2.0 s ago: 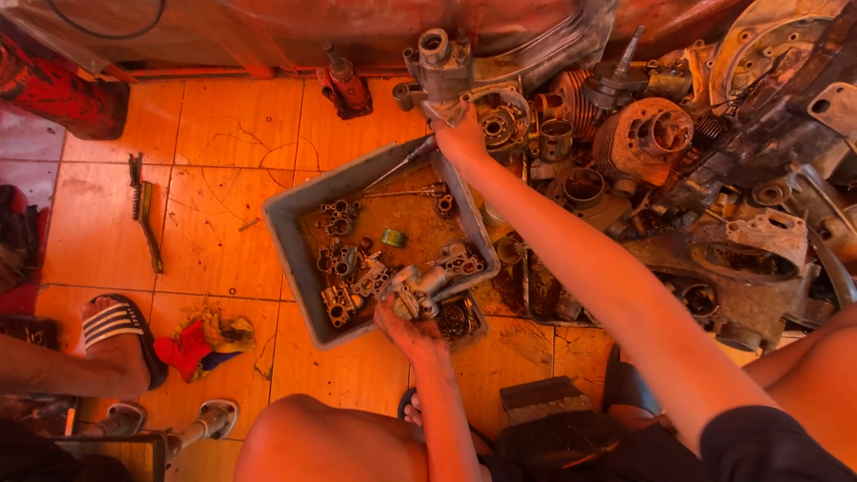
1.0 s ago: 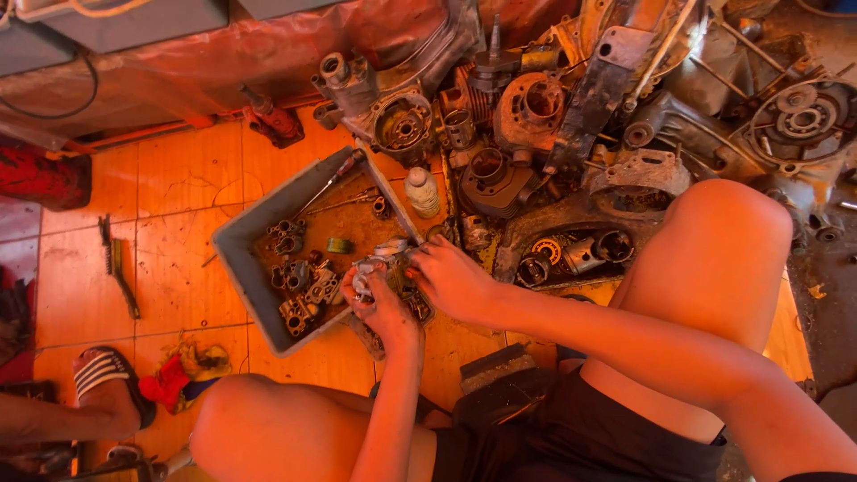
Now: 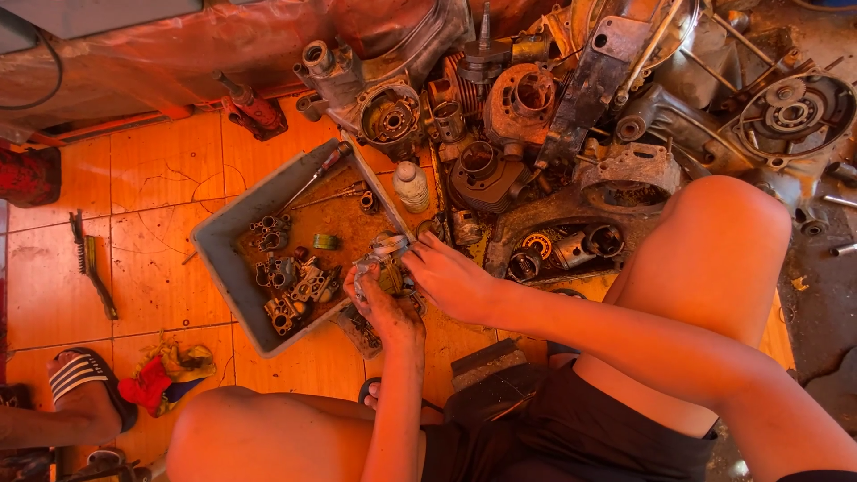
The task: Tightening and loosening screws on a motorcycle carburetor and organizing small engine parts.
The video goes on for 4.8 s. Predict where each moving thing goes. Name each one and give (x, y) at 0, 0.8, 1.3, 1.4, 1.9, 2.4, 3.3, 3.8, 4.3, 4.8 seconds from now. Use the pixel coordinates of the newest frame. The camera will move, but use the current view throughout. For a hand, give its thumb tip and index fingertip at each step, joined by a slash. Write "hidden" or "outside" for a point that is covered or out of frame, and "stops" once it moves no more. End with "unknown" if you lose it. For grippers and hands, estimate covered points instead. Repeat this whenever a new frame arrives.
left hand: (377, 264)/(352, 269) (377, 265)/(343, 270) (380, 264)/(343, 269) (381, 264)/(342, 269) (403, 263)/(348, 268) (398, 260)/(359, 258) (388, 263)/(371, 252) (396, 263)/(370, 252) (400, 264)/(367, 254) (396, 258)/(387, 258)
right hand: (412, 281)/(409, 261) (416, 292)/(409, 267) (414, 290)/(409, 259) (409, 279)/(411, 266) (405, 272)/(407, 288) (417, 277)/(409, 258) (416, 281)/(418, 255) (422, 285)/(414, 269) (437, 282)/(413, 261) (413, 275)/(419, 252)

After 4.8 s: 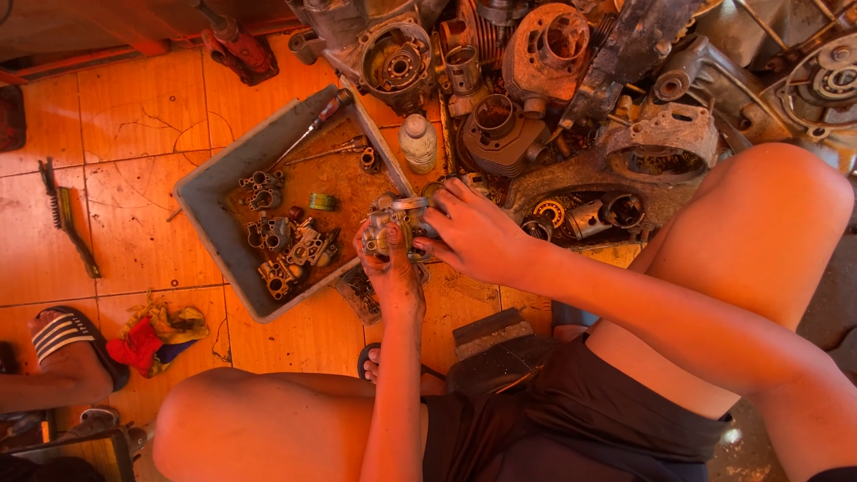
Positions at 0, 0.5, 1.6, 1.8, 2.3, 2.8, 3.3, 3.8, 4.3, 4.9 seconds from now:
silver carburetor body: (394, 226) (393, 226) (379, 226) (382, 225) (365, 235) (285, 277) (277, 290) (325, 277) (335, 194) (348, 183)
small clear container of screws: (360, 295) (360, 295) (360, 295) (360, 295) (360, 295) (368, 284) (373, 280) stops
left hand: (404, 223)/(393, 222) (395, 223)/(376, 219) (394, 225)/(365, 220) (390, 227)/(362, 223) (341, 234)/(333, 235) (240, 296)/(260, 274) (237, 311)/(255, 299) (289, 264)/(303, 276) (332, 188)/(326, 202) (347, 195)/(336, 187)
right hand: (424, 244)/(431, 217) (450, 251)/(421, 233) (426, 246)/(418, 249) (423, 236)/(428, 231) (417, 246)/(419, 237) (397, 302)/(397, 295) (393, 305)/(391, 299) (343, 288)/(342, 233) (373, 213)/(336, 162) (381, 192)/(351, 161)

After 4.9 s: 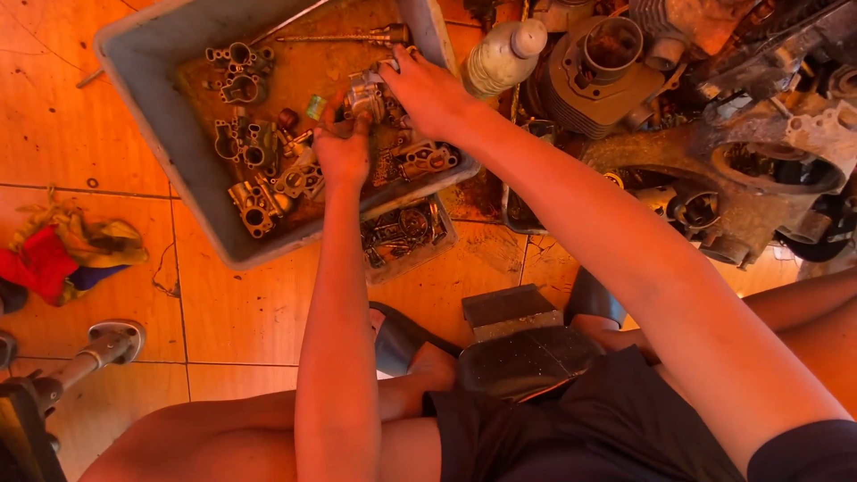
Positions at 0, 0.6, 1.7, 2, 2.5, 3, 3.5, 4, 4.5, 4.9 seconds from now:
small round metal part: hidden hidden hidden hidden hidden hidden hidden hidden (475, 210) (551, 226)
left hand: (364, 110)/(347, 94) (323, 191)/(322, 185) (365, 233)/(356, 242) (374, 243)/(377, 245) (400, 246)/(403, 246) (379, 255)/(384, 250) (380, 243)/(383, 238) (410, 228)/(392, 217) (450, 234)/(425, 228) (428, 228)/(417, 232)
right hand: (413, 118)/(380, 63) (409, 215)/(407, 205) (427, 267)/(425, 251) (428, 267)/(424, 250) (424, 267)/(421, 248) (436, 272)/(439, 252) (444, 253)/(446, 240) (449, 229)/(443, 194) (484, 207)/(479, 191) (564, 233)/(559, 211)

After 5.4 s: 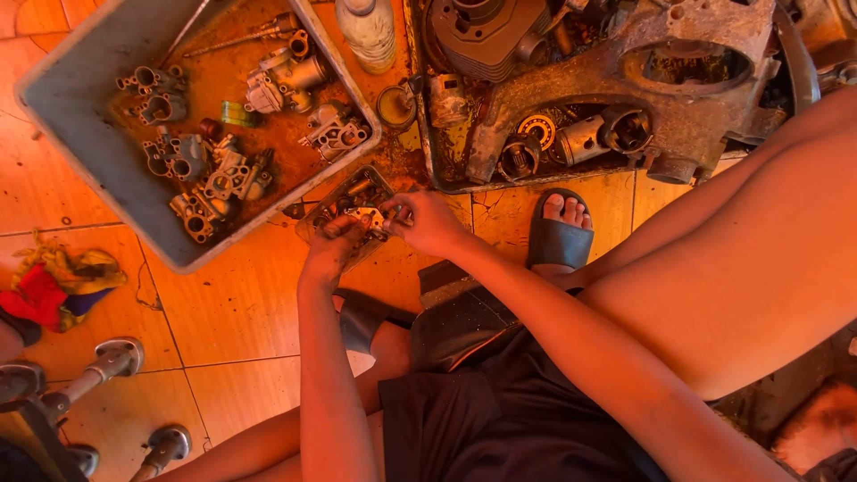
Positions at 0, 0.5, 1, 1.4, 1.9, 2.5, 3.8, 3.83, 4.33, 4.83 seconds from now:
brass-colored flat bracket: (367, 218) (377, 202) (338, 169) (334, 158) (360, 172) hidden hidden hidden hidden hidden
left hand: (369, 223)/(369, 227) (348, 200)/(359, 218) (347, 208)/(335, 215) (330, 173)/(328, 191) (362, 199)/(354, 188) (391, 113)/(386, 110) (420, 179)/(414, 178) (427, 175)/(421, 177) (439, 189)/(431, 175) (398, 203)/(395, 187)
right hand: (388, 226)/(387, 211) (389, 219)/(395, 217) (345, 192)/(352, 198) (338, 185)/(345, 185) (365, 184)/(367, 191) (380, 230)/(376, 239) (368, 265)/(372, 273) (368, 266)/(374, 274) (370, 265)/(379, 282) (379, 271)/(397, 282)

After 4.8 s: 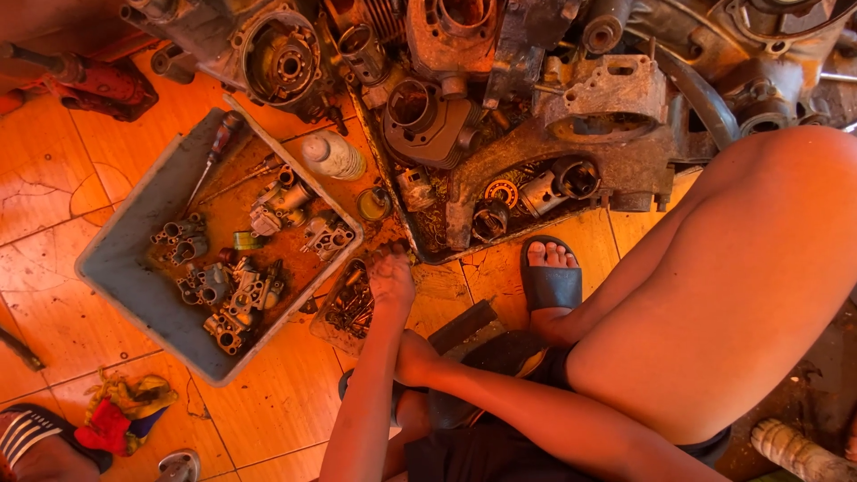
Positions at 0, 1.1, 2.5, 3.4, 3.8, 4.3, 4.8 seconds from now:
small green cylindrical cap: (248, 240) (248, 240) (248, 240) (248, 240) (248, 240) (255, 247) (342, 308)
left hand: (401, 277)/(395, 264) (438, 252)/(430, 257) (338, 318)/(332, 321) (334, 317)/(335, 311) (283, 312)/(278, 313) (266, 257)/(242, 245) (347, 308)/(343, 322)
right hand: (382, 358)/(399, 365) (391, 346)/(400, 343) (359, 296)/(357, 296) (332, 317)/(328, 309) (364, 302)/(367, 295) (365, 305)/(370, 296) (354, 305)/(352, 291)

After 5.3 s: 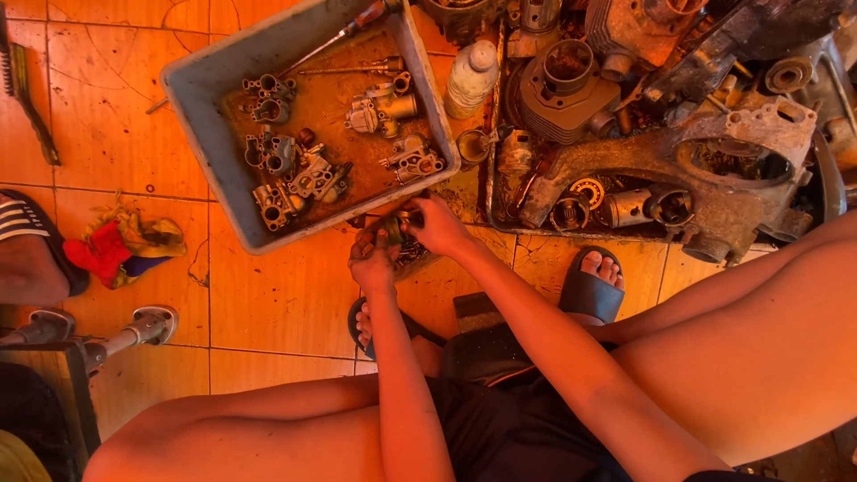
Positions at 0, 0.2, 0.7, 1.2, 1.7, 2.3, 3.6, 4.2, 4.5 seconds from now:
small clear container of screws: (403, 245) (403, 245) (403, 245) (403, 245) (403, 245) (403, 245) (415, 230) (424, 235) (422, 242)
left hand: (380, 231)/(373, 239) (389, 233)/(377, 241) (401, 230)/(379, 216) (430, 245)/(413, 227) (427, 243)/(413, 247) (430, 246)/(421, 254) (439, 249)/(425, 248) (448, 250)/(425, 241) (443, 247)/(426, 240)
right hand: (402, 224)/(404, 211) (425, 210)/(418, 204) (450, 228)/(443, 224) (450, 241)/(450, 228) (440, 241)/(448, 230) (444, 241)/(441, 229) (461, 237)/(453, 232) stops

